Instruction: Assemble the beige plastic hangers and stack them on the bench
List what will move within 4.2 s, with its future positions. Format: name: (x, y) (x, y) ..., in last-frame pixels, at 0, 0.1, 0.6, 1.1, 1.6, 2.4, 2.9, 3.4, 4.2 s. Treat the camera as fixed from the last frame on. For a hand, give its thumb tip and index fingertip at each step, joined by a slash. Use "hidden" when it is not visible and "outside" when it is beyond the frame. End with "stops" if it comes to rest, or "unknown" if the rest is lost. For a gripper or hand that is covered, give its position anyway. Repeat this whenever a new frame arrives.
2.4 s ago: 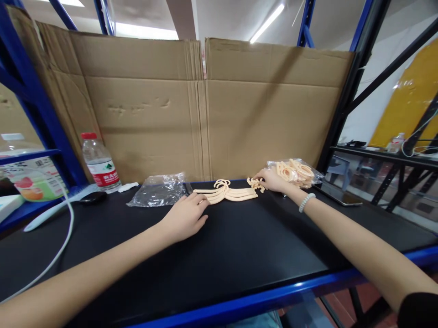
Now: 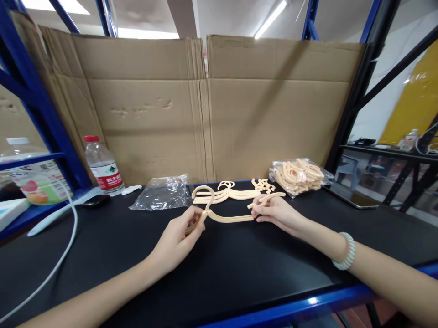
beige plastic hanger: (206, 212) (205, 211) (205, 212) (204, 211) (206, 211) (203, 211) (205, 213) (205, 213) (204, 202)

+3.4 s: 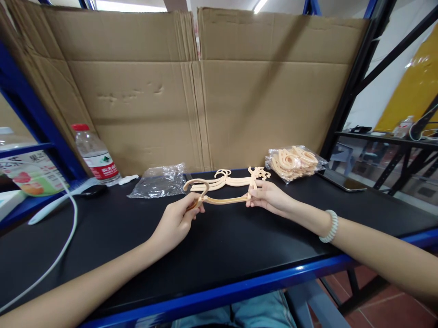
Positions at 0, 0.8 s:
beige plastic hanger: (202, 199) (200, 189)

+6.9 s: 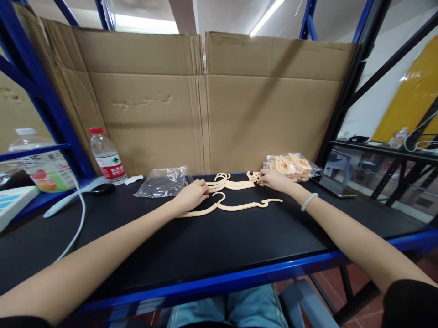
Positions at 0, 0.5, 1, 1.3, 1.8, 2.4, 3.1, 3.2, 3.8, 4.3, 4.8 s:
beige plastic hanger: (225, 185) (225, 185) (218, 174) (213, 183) (213, 188) (214, 189) (212, 187) (214, 188) (216, 188) (212, 187) (212, 190)
small beige hanger end hook: (262, 177) (269, 166) (262, 164) (260, 168) (262, 182) (261, 183) (261, 180) (261, 181) (259, 181) (261, 175) (261, 180)
left hand: (208, 195)/(207, 195) (214, 190)/(213, 194) (204, 186)/(205, 186) (199, 197)/(204, 196) (199, 202)/(202, 202) (198, 203)/(202, 204) (197, 203)/(202, 202) (198, 203)/(203, 203) (197, 202)/(204, 202) (196, 203)/(202, 203) (195, 204)/(201, 204)
right hand: (262, 183)/(259, 187) (268, 165)/(266, 165) (264, 168)/(265, 170) (257, 183)/(256, 181) (254, 190)/(257, 192) (253, 192)/(259, 192) (253, 189)/(257, 190) (253, 189)/(257, 190) (253, 191)/(258, 192) (255, 188)/(258, 187) (256, 188)/(258, 190)

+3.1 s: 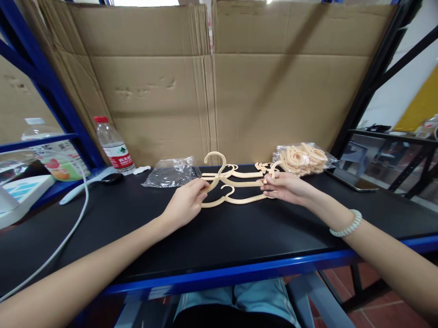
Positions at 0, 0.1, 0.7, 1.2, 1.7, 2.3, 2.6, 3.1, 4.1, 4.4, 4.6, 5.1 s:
beige plastic hanger: (220, 177) (221, 178) (223, 178) (219, 178) (219, 180) (222, 181) (223, 177) (221, 179) (222, 185) (223, 181) (219, 174) (227, 185)
small beige hanger end hook: (272, 170) (272, 171) (270, 171) (273, 165) (273, 170) (271, 170) (273, 168) (274, 169) (273, 170) (275, 168) (280, 165) (287, 173)
right hand: (263, 180)/(267, 181) (263, 180)/(267, 181) (263, 182)/(268, 184) (265, 178)/(269, 178) (267, 178)/(268, 181) (264, 183)/(269, 184) (262, 184)/(269, 181) (263, 178)/(269, 180) (263, 185)/(269, 184) (262, 185)/(269, 182) (264, 178)/(268, 176) (281, 176)/(282, 175)

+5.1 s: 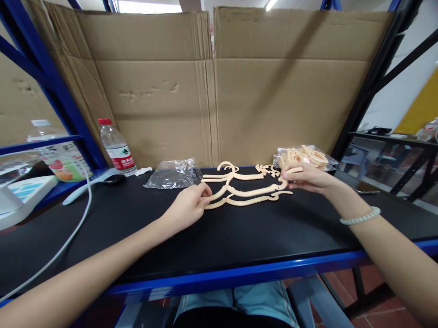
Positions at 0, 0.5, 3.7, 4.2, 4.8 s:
beige plastic hanger: (227, 187) (227, 197) (227, 192) stops
small beige hanger end hook: (287, 175) (278, 195) (281, 189) stops
left hand: (206, 199)/(210, 199) (207, 207)/(210, 211) (206, 198)/(212, 198) (206, 199)/(212, 198) (203, 186)/(209, 183)
right hand: (282, 178)/(282, 177) (276, 196)/(279, 195) unknown

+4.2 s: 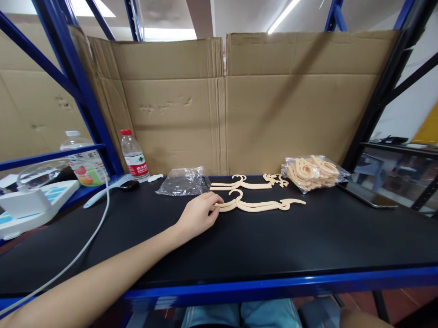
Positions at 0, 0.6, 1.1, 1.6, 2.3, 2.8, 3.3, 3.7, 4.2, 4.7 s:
beige plastic hanger: (241, 184) (241, 184) (241, 185) (241, 183) (242, 182) (241, 191) (236, 198) (237, 200) (233, 195) (230, 192)
small beige hanger end hook: hidden hidden (279, 181) (281, 178) (282, 180) (291, 171) (279, 162) (293, 161) (289, 171) (284, 180)
left hand: (217, 207)/(222, 206) (214, 194)/(219, 191) (222, 190)/(224, 189) (225, 185)/(227, 187) (222, 197)/(225, 195) (222, 208)/(226, 207) (217, 213)/(219, 212) (215, 213)/(219, 213) (214, 212)/(218, 211) (219, 207)/(216, 211)

